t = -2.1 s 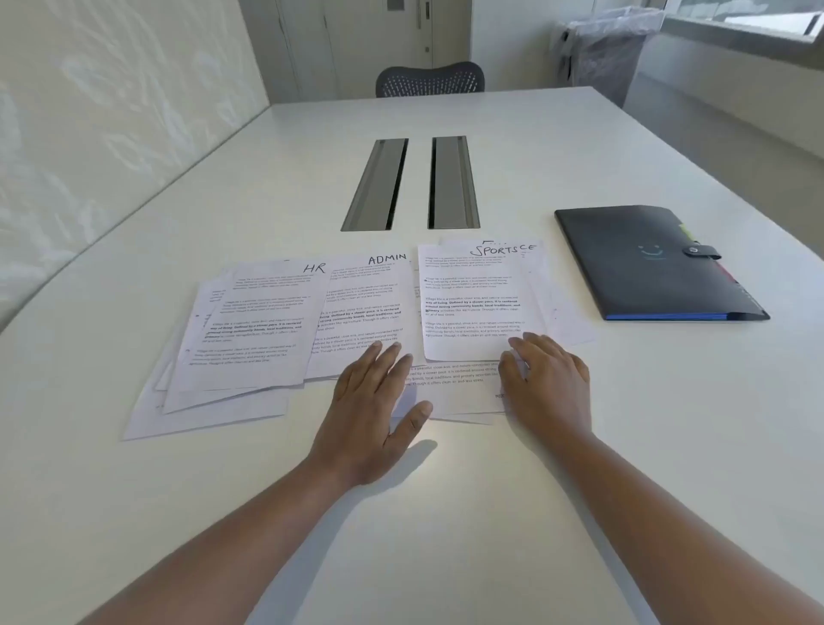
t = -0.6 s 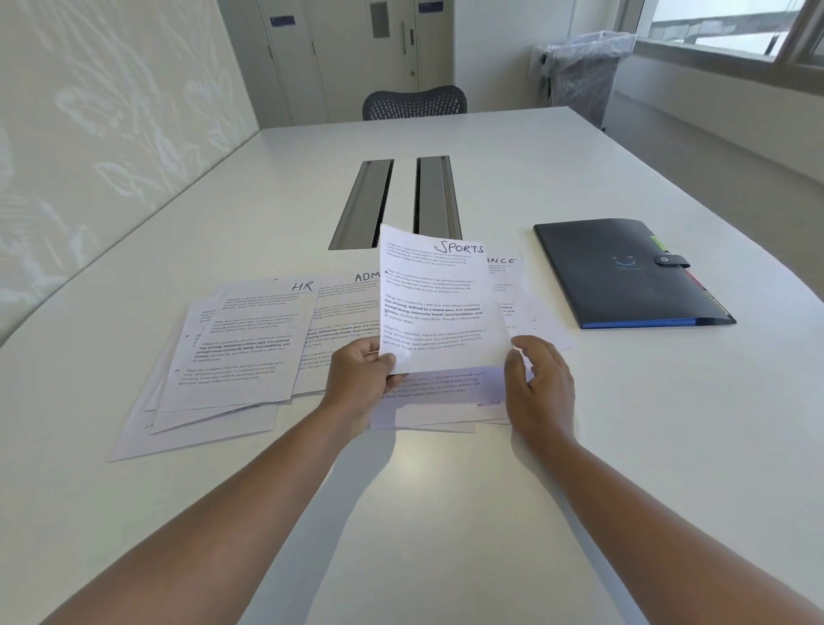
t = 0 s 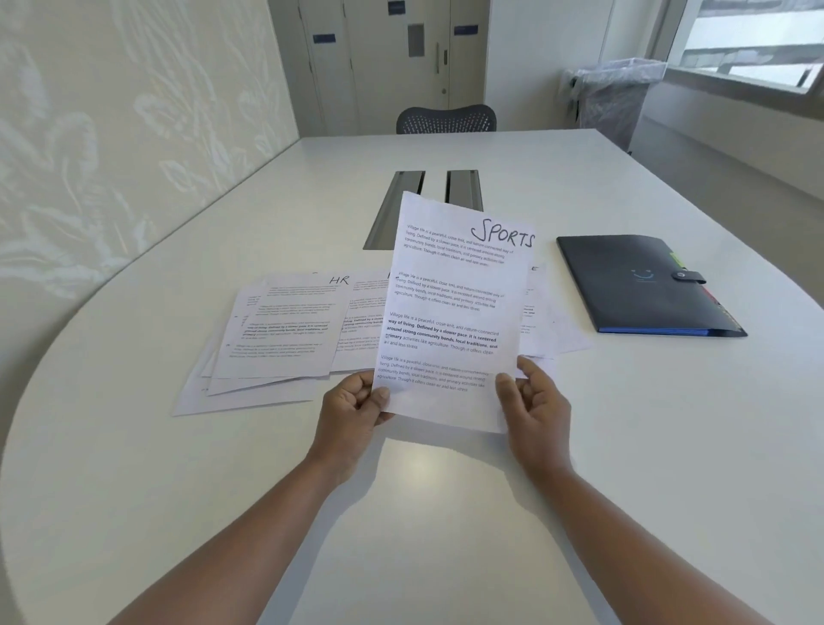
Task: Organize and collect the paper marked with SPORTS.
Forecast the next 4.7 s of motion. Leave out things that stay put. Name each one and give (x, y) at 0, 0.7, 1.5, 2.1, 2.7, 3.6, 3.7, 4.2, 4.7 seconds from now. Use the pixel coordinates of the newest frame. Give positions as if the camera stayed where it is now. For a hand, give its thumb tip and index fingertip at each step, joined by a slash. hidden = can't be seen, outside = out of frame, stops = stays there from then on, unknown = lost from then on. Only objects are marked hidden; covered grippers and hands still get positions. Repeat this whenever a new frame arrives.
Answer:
paper sheet marked SPORTS: (457, 314) (483, 303) (426, 302) (444, 304) (474, 307) (464, 317) (465, 318) (396, 323) (386, 325)
paper sheet marked HR: (286, 325) (286, 325) (286, 325) (285, 338) (315, 353) (360, 364) (370, 379) (381, 421) (381, 421)
paper sheet marked ADMIN: (363, 320) (363, 320) (363, 320) (363, 320) (321, 287) (309, 306) (316, 313) (302, 314) (302, 314)
paper sheet marked ADMIN: hidden hidden hidden hidden (155, 350) (155, 350) (155, 350) (210, 345) (253, 346)
left hand: (385, 394)/(392, 380) (383, 385)/(381, 382) (340, 390)/(321, 368) (306, 390)/(314, 374) (326, 420)/(348, 412) (339, 412)/(337, 380) (343, 417)/(349, 382) (300, 380)/(276, 354) (267, 391)/(228, 371)
right hand: (500, 379)/(505, 355) (530, 383)/(517, 385) (482, 376)/(466, 376) (484, 380)/(471, 391) (496, 397)/(479, 399) (486, 397)/(468, 400) (487, 397)/(469, 399) (449, 388)/(432, 393) (440, 384)/(424, 387)

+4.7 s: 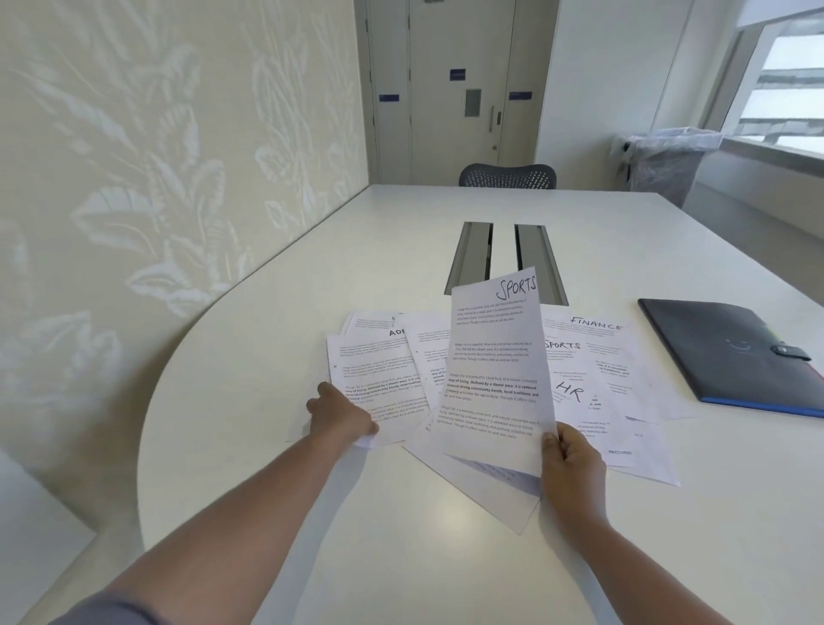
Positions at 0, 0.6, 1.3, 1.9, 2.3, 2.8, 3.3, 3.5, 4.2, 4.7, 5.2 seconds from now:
paper sheet marked SPORTS: (497, 374) (509, 371) (526, 373) (515, 387) (514, 385) (519, 381) (516, 379) (515, 379) (519, 374) (526, 373) (554, 380)
paper sheet marked ADMIN: (433, 354) (433, 354) (433, 354) (440, 348) (456, 343) (457, 336) (453, 357) (585, 390) stops
paper sheet marked ADMIN: (379, 381) (325, 375) (300, 387) stops
paper sheet marked SPORTS: hidden hidden (390, 310) (390, 310) (390, 310) (390, 310) (390, 310) (406, 325) (400, 300) (392, 261) (510, 388)
left hand: (374, 425)/(337, 401) (264, 404)/(268, 402) (388, 396)/(382, 380) (426, 374)/(420, 371) (446, 367)/(444, 364) (440, 370)/(436, 369) (436, 366)/(430, 368) (422, 373)/(399, 350) (381, 338)/(391, 340) (355, 294)/(356, 307) (413, 401)/(421, 405)
right hand: (552, 438)/(537, 439) (562, 435)/(545, 438) (577, 441)/(558, 444) (572, 444)/(552, 447) (572, 444)/(555, 451) (571, 440)/(552, 443) (568, 440)/(549, 446) (567, 440)/(550, 446) (569, 438)/(552, 445) (572, 436)/(553, 439) (566, 445)/(548, 442)

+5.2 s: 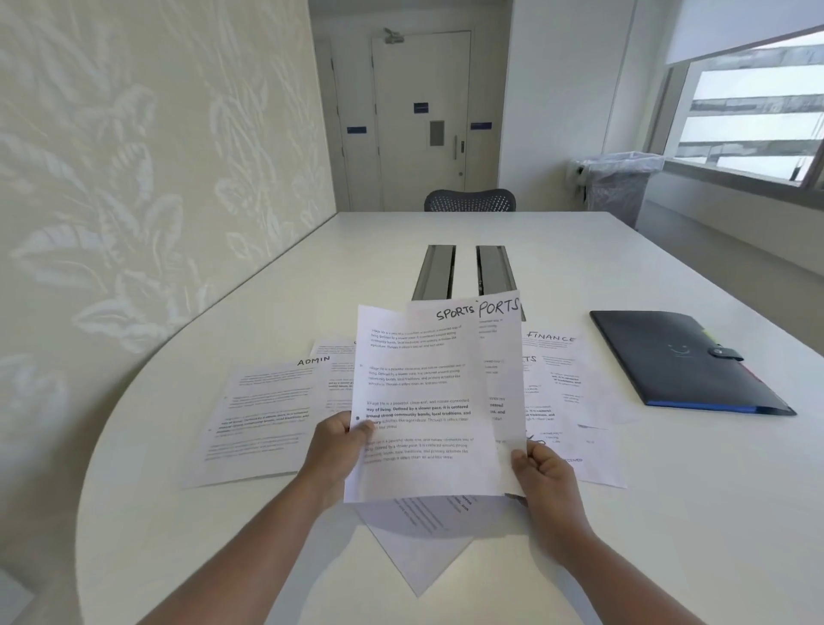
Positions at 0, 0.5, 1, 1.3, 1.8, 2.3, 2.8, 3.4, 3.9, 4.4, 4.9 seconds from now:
paper sheet marked SPORTS: (422, 402) (479, 434) (482, 433) (480, 433) (505, 405) (502, 416) (490, 397) (498, 394) (505, 390) (499, 390) (437, 386)
paper sheet marked SPORTS: (543, 410) (543, 410) (543, 410) (543, 410) (543, 410) (543, 410) (543, 410) (544, 410) (547, 364) (575, 305) (466, 377)
left hand: (368, 423)/(377, 428) (375, 451)/(381, 453) (380, 452)/(378, 455) (387, 460)/(387, 445) (402, 417)/(402, 397) (410, 443)/(418, 425) (396, 437)/(400, 449) (398, 439)/(404, 445) (397, 436)/(401, 439) (394, 437)/(400, 447) (386, 441)/(402, 429)
right hand: (517, 457)/(499, 455) (500, 465)/(482, 472) (494, 474)/(477, 469) (500, 471)/(483, 467) (507, 432)/(500, 419) (505, 458)/(491, 452) (555, 431)/(565, 420) (551, 459)/(588, 444) (617, 409)/(609, 417) (654, 378)/(643, 381) (541, 430)/(532, 431)

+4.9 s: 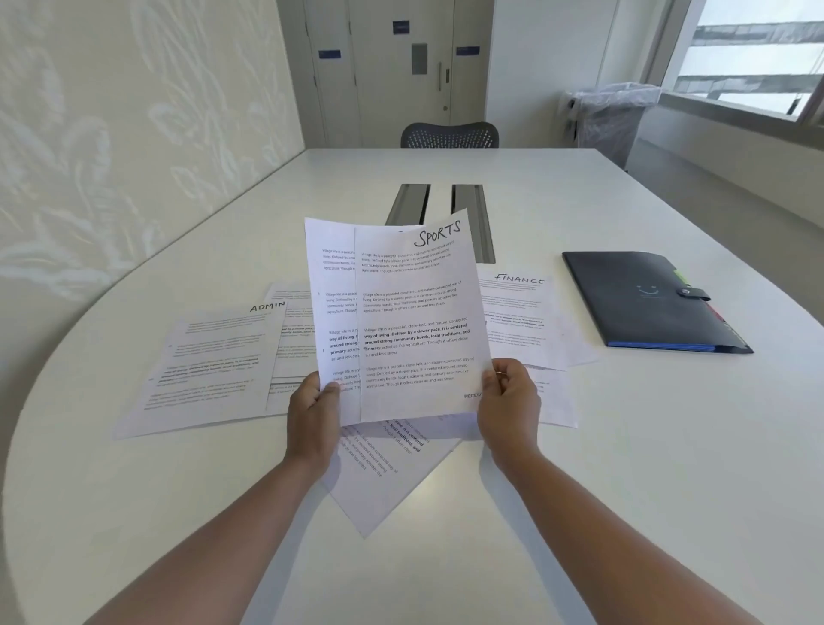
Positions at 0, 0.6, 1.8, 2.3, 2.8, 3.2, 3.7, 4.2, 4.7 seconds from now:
paper sheet marked SPORTS: (332, 322) (427, 268) hidden hidden hidden hidden hidden hidden hidden
paper sheet marked SPORTS: (420, 320) (373, 321) (383, 292) (419, 324) (404, 366) (405, 366) (403, 363) (398, 354) (345, 340)
left hand: (332, 386)/(349, 374) (333, 379)/(348, 382) (369, 369)/(379, 360) (323, 317)/(277, 286) (322, 352)/(329, 341) (324, 371)/(327, 353) (328, 384)/(332, 362) (303, 356)/(292, 339) (337, 375)/(352, 364)
right hand: (493, 373)/(483, 373) (454, 383)/(445, 380) (443, 370)/(445, 354) (529, 330)/(516, 324) (490, 369)/(482, 356) (480, 382)/(474, 363) (477, 389)/(473, 374) (471, 389)/(463, 367) (417, 390)/(422, 371)

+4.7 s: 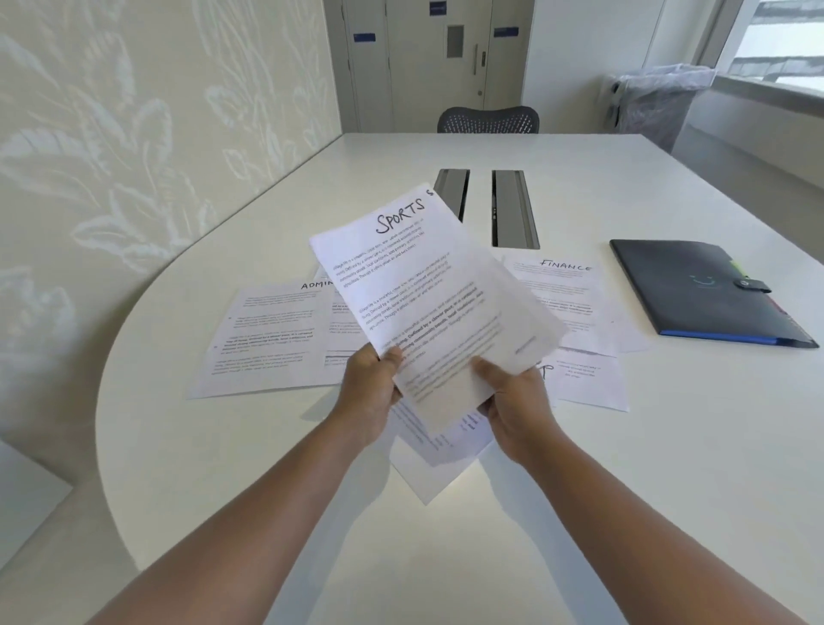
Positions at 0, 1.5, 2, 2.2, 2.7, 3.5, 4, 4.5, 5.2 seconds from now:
paper sheet marked SPORTS: (430, 307) (469, 277) (464, 276) (461, 277) (455, 279) hidden hidden hidden hidden
paper sheet marked SPORTS: (342, 322) (342, 322) (343, 284) (343, 286) (350, 264) (403, 269) (392, 303) (409, 285) (480, 276)
left hand: (397, 348)/(411, 338) (366, 360)/(364, 334) (353, 344)/(363, 333) (358, 342)/(363, 320) (373, 305)/(377, 283) (425, 350)/(436, 324) (427, 354)/(440, 331) (450, 365)/(437, 320) (434, 287)/(391, 270)
right hand: (474, 365)/(480, 348) (508, 331)/(501, 327) (504, 330)/(496, 328) (503, 331)/(495, 328) (498, 331)/(490, 331) (469, 330)/(461, 330) (470, 322)/(444, 329) (481, 346)/(466, 327) (549, 343)/(538, 325)

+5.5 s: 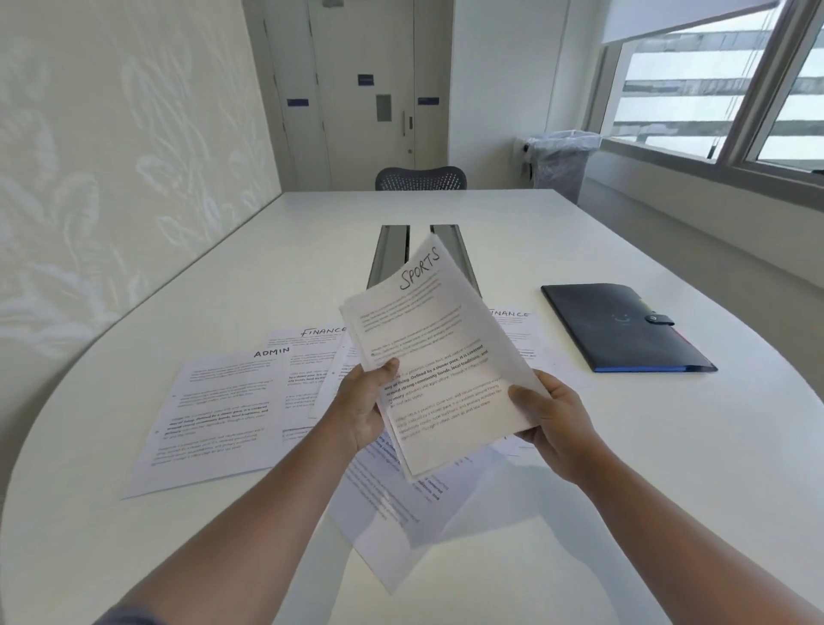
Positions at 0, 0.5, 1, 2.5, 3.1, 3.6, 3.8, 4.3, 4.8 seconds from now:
paper sheet marked SPORTS: (440, 358) (445, 354) (453, 349) (447, 400) (444, 403) (440, 404) (445, 383) (451, 392) (542, 394)
left hand: (403, 365)/(402, 355) (411, 385)/(400, 360) (362, 384)/(356, 364) (354, 416)/(356, 394) (372, 441)/(373, 419) (350, 425)/(348, 409) (340, 404)/(319, 403) (424, 426)/(429, 407) (495, 401)/(508, 389)
right hand: (515, 393)/(508, 378) (510, 415)/(503, 400) (537, 363)/(529, 360) (519, 409)/(508, 394) (519, 433)/(504, 414) (505, 424)/(496, 415) (501, 422)/(497, 406) (488, 456)/(488, 431) (635, 453)/(628, 450)

